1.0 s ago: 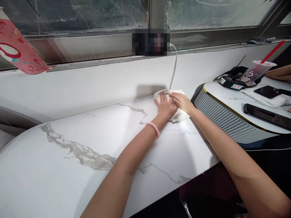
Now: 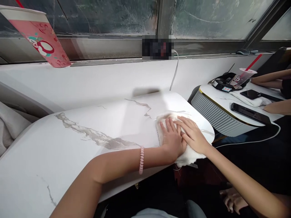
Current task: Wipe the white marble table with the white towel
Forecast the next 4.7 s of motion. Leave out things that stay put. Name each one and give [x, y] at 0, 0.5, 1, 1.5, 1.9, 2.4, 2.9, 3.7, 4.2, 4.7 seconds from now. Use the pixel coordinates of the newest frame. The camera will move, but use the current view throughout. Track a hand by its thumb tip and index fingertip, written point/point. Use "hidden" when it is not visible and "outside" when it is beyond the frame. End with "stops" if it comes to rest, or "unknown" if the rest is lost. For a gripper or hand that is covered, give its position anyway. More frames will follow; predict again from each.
white towel: [181, 138] [162, 114] [155, 102] [156, 102] [155, 116] [150, 157] [144, 151] [128, 110] [128, 106] [127, 114]
left hand: [184, 137]/[177, 122] [166, 109]/[163, 104] [157, 95]/[156, 93] [156, 96]/[156, 93] [157, 111]/[154, 104] [155, 155]/[154, 137] [147, 149]/[147, 131] [130, 107]/[130, 101] [129, 102]/[129, 97] [129, 113]/[129, 106]
right hand: [182, 131]/[174, 123] [166, 106]/[160, 105] [157, 93]/[153, 92] [156, 95]/[153, 93] [156, 109]/[152, 104] [154, 150]/[145, 138] [146, 143]/[138, 132] [129, 104]/[125, 103] [128, 99]/[124, 99] [129, 110]/[124, 107]

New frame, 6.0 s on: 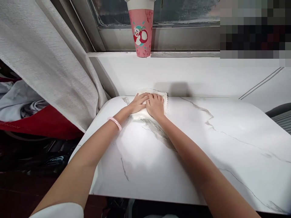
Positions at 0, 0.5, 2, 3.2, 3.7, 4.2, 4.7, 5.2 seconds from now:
white towel: [149, 105] [149, 103] [125, 126] [111, 115] [101, 156] [111, 147] [122, 106] [128, 103]
left hand: [148, 104]/[154, 99] [148, 101]/[152, 97] [124, 126]/[130, 115] [111, 115]/[115, 106] [97, 159]/[101, 140] [113, 146]/[115, 130] [122, 105]/[124, 98] [127, 102]/[128, 96]
right hand: [149, 100]/[147, 96] [149, 97]/[147, 93] [122, 122]/[122, 113] [107, 113]/[108, 106] [90, 157]/[90, 143] [108, 142]/[105, 132] [121, 101]/[118, 97] [127, 99]/[123, 95]

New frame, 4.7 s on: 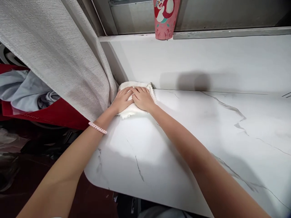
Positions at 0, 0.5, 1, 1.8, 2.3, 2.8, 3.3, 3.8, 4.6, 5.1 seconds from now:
white towel: [135, 99] [140, 97] [143, 126] [155, 133] [167, 103] [171, 101] [188, 155] [213, 162] [212, 105] [220, 124]
left hand: [134, 99]/[136, 91] [139, 96]/[141, 88] [144, 126]/[145, 114] [155, 132]/[155, 119] [169, 101]/[168, 92] [174, 98]/[173, 90] [190, 152]/[188, 134] [219, 158]/[216, 136] [214, 99]/[214, 93] [224, 121]/[221, 109]
right hand: [134, 95]/[130, 89] [140, 92]/[136, 87] [143, 122]/[139, 113] [154, 129]/[148, 121] [170, 97]/[164, 91] [176, 94]/[170, 89] [192, 149]/[183, 135] [216, 154]/[205, 137] [214, 96]/[209, 89] [224, 120]/[217, 108]

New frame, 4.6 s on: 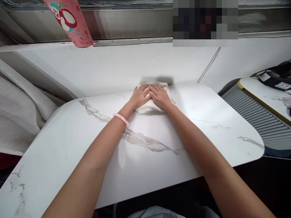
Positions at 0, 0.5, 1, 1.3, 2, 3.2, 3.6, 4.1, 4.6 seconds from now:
white towel: [153, 99] [158, 113] [183, 159] [194, 152] [178, 100] [193, 116] [225, 137] [217, 127] [202, 97]
left hand: [152, 94]/[153, 89] [158, 110]/[157, 101] [187, 155]/[182, 133] [199, 150]/[193, 129] [182, 95]/[181, 90] [199, 112]/[194, 102] [230, 137]/[222, 123] [222, 123]/[216, 112] [207, 93]/[204, 87]
right hand: [150, 92]/[148, 86] [157, 109]/[154, 101] [184, 158]/[174, 136] [195, 151]/[185, 131] [180, 93]/[174, 90] [200, 109]/[190, 102] [231, 136]/[218, 122] [220, 120]/[209, 112] [205, 91]/[198, 87]

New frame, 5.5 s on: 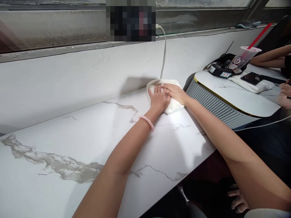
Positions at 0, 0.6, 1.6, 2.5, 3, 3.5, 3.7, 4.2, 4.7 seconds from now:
white towel: [165, 96] [187, 120] [161, 115] [149, 96] [150, 114] [152, 168] [146, 176] [128, 143] [122, 111]
left hand: [168, 93]/[165, 87] [191, 118]/[187, 108] [163, 113]/[162, 103] [149, 91]/[149, 86] [152, 110]/[150, 102] [157, 162]/[156, 139] [149, 169]/[150, 145] [128, 138]/[130, 123] [120, 106]/[122, 100]
right hand: [166, 91]/[161, 88] [190, 116]/[182, 108] [159, 110]/[155, 104] [148, 90]/[144, 87] [149, 109]/[145, 104] [150, 165]/[143, 147] [141, 174]/[135, 152] [124, 138]/[120, 128] [119, 105]/[115, 101]

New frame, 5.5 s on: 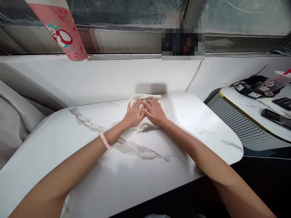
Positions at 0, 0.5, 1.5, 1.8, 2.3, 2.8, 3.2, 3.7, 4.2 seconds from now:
white towel: [146, 113] [145, 161] [122, 129] [120, 113] [118, 108] [111, 121] [105, 160] [73, 180] [81, 127]
left hand: [146, 110]/[147, 103] [146, 160]/[148, 140] [120, 130]/[125, 118] [117, 111]/[121, 103] [116, 104]/[119, 98] [108, 120]/[111, 110] [101, 160]/[106, 140] [68, 179]/[76, 154] [78, 125]/[85, 115]
right hand: [144, 109]/[142, 104] [141, 165]/[138, 144] [117, 128]/[116, 119] [115, 109]/[116, 102] [115, 103]/[118, 93] [107, 119]/[109, 109] [93, 161]/[98, 142] [54, 185]/[61, 160] [71, 124]/[75, 114]

